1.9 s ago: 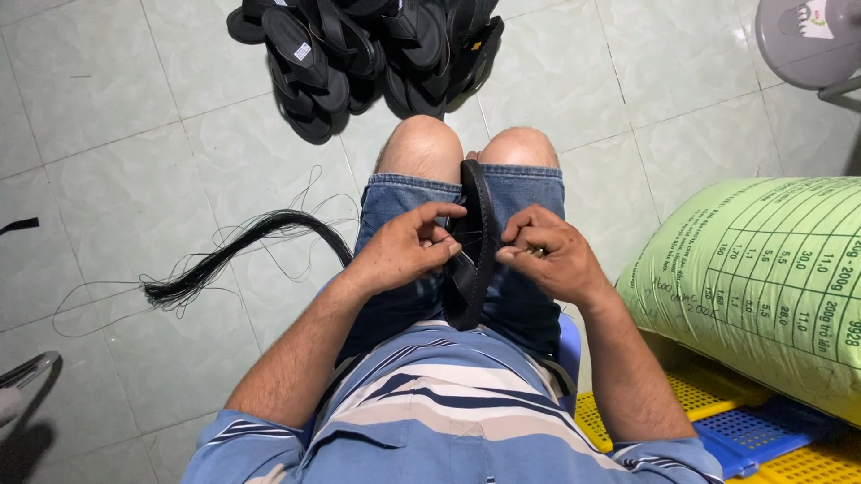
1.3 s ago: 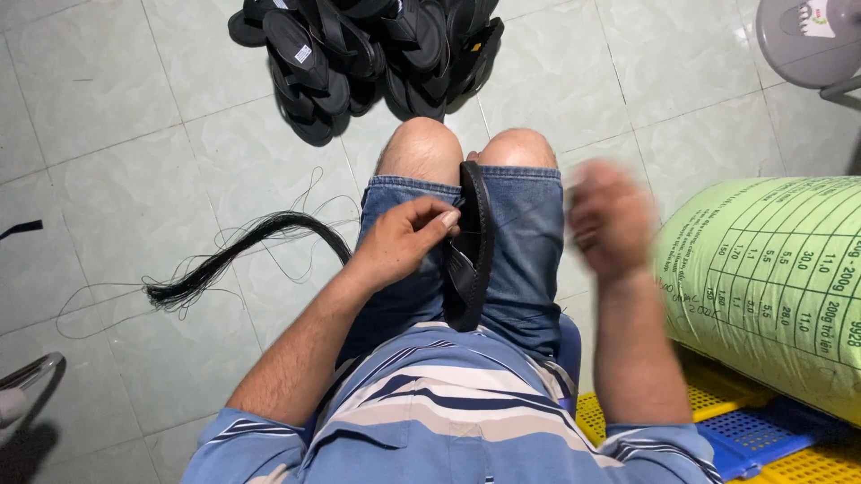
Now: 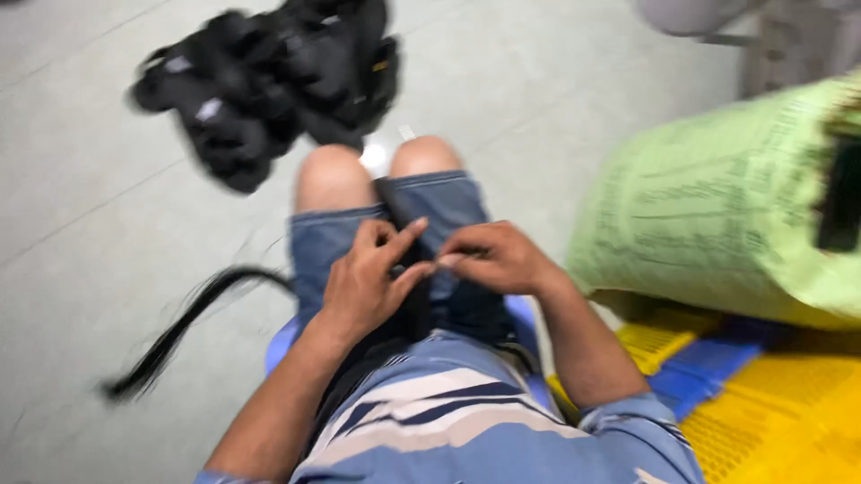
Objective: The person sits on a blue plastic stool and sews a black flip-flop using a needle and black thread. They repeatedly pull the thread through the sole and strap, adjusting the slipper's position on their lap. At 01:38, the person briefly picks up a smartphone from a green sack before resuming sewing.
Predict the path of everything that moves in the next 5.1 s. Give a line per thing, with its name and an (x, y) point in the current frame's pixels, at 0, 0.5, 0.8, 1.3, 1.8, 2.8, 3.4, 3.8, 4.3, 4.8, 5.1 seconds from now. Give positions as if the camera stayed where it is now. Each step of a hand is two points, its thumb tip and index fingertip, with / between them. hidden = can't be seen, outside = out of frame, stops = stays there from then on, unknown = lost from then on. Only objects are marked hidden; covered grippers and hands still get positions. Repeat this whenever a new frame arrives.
black flip-flop: (408, 253) (411, 267) (411, 267) (411, 267) (411, 267) (411, 267) (411, 267) (411, 267) (418, 267) (408, 247) (412, 251)
black smartphone: (842, 195) (842, 195) outside outside outside outside outside outside (828, 247) stops
left hand: (427, 271)/(421, 227) (187, 244)/(172, 199) (221, 319)/(196, 269) (254, 234)/(248, 226) (279, 232)/(272, 223) (285, 243)/(284, 235) (290, 244)/(286, 235) (318, 242)/(317, 225) (423, 283)/(400, 235) (407, 280)/(391, 233) (416, 275)/(394, 229)
right hand: (442, 262)/(439, 259) outside (844, 210)/outside (845, 213)/outside (854, 222)/outside outside outside outside (607, 218)/(592, 166) (422, 258)/(422, 219) (434, 257)/(428, 222)

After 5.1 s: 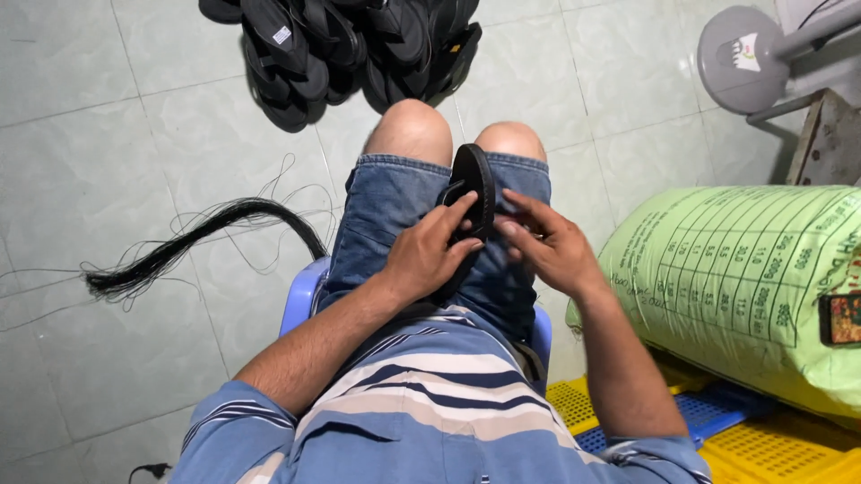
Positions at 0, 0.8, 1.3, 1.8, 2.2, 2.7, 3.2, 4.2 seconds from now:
sewing needle with handle: (515, 226) (500, 207) (501, 204) (497, 203) (488, 200) (493, 199) (503, 207) (517, 202)
left hand: (478, 241)/(473, 189) (481, 216)/(486, 206) (485, 213)/(489, 203) (484, 210)/(489, 200) (479, 212)/(483, 202) (474, 205)/(479, 199) (477, 208)/(500, 186) (467, 208)/(472, 159)
right hand: (504, 228)/(505, 192) (521, 224)/(500, 208) (524, 218)/(502, 201) (514, 213)/(499, 200) (503, 208)/(494, 201) (511, 215)/(495, 201) (531, 235)/(507, 212) (504, 197)/(496, 201)

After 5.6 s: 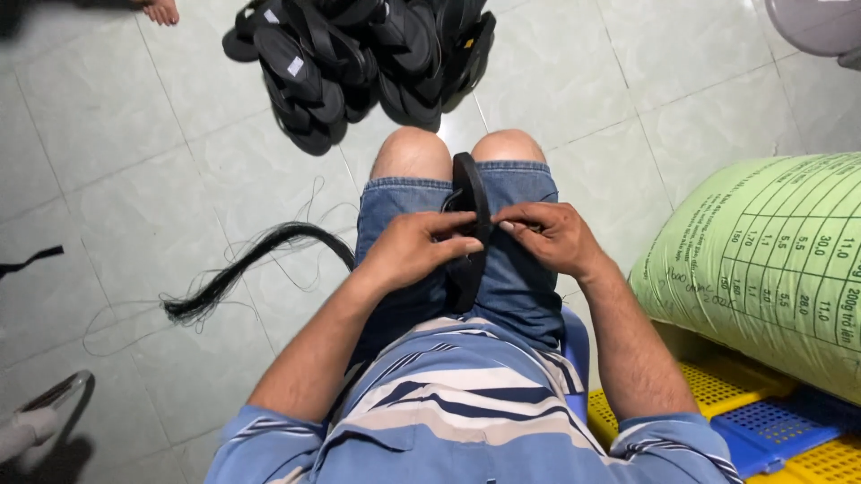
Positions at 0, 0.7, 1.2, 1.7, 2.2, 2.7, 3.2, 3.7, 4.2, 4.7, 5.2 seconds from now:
sewing needle with handle: (519, 225) (502, 221) (490, 218) (497, 216) (491, 216) (494, 215) (492, 216) (534, 226) (529, 221) (524, 218) (520, 214)
strand of black thread: (490, 222) (327, 187) (395, 209) (391, 208) (472, 227) (469, 215) (476, 218) (501, 222) (457, 231) (560, 172) (488, 216)
left hand: (477, 248)/(477, 214) (243, 165)/(213, 167) (475, 232)/(476, 220) (486, 226)/(488, 219) (457, 241)/(453, 237) (458, 243)/(461, 241) (469, 223)/(470, 201) (455, 218)/(480, 194) (456, 243)/(454, 192) (447, 234)/(453, 227) (446, 227)/(463, 219)
right hand: (504, 222)/(494, 216) (540, 241)/(516, 215) (520, 235)/(492, 219) (519, 233)/(503, 214) (515, 237)/(499, 218) (515, 232)/(501, 217) (511, 231)/(497, 216) (510, 242)/(509, 199) (479, 235)/(465, 224) (769, 92)/(730, 90) (504, 216)/(499, 210)

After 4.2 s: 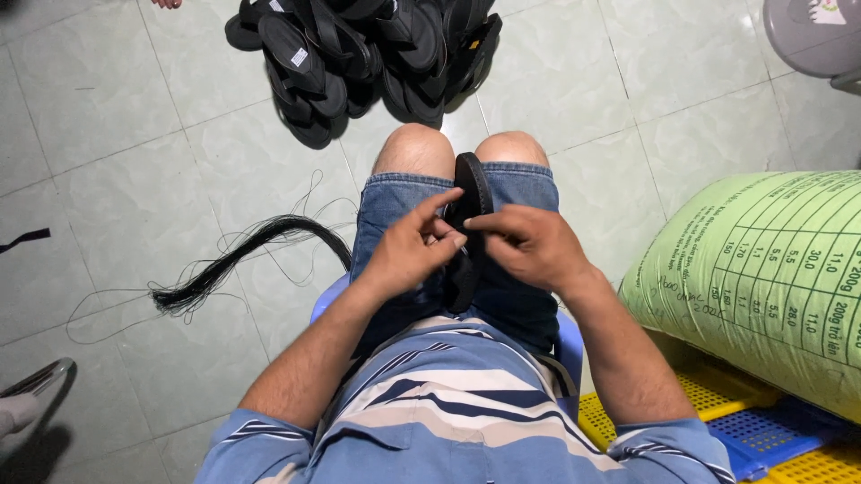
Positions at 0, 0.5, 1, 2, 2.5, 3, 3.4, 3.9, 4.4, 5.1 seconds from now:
sewing needle with handle: (532, 223) (527, 219) (523, 215) (505, 216) (494, 212) (499, 211) (499, 210) (495, 213) (526, 216) (517, 225)
strand of black thread: (460, 230) (566, 175) (492, 216) (417, 205) (391, 208) (390, 200) (429, 206) (481, 213) (503, 215) (480, 216)
left hand: (458, 242)/(459, 190) (451, 232)/(456, 226) (451, 225)/(468, 218) (363, 187)/(375, 161) (484, 225)/(485, 216) (490, 225)/(492, 220) (486, 221)/(489, 214) (474, 211)/(478, 183) (463, 211)/(493, 189) (462, 237)/(469, 184)
right hand: (483, 234)/(469, 222) (774, 106)/(735, 103) (507, 217)/(502, 211) (515, 230)/(499, 213) (521, 226)/(501, 214) (521, 224)/(503, 210) (518, 223)/(500, 207) (517, 227)/(501, 211) (513, 227)/(510, 202) (516, 211)/(506, 210)

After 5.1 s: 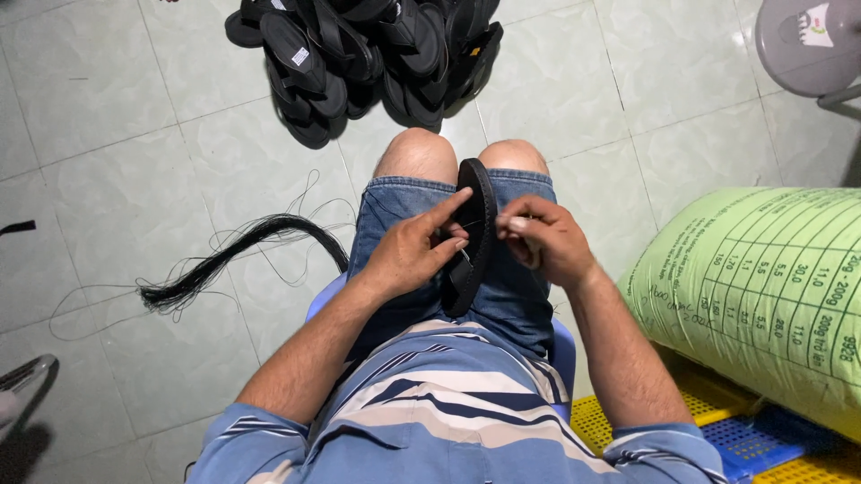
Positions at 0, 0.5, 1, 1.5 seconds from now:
strand of black thread: (480, 223) (515, 209) (526, 189) (534, 181)
left hand: (462, 244)/(469, 191) (453, 218)/(459, 207) (456, 237)/(464, 232) (472, 229)/(476, 214)
right hand: (516, 219)/(505, 218) (569, 177)/(573, 179) (505, 220)/(498, 209) (508, 215)/(496, 208)

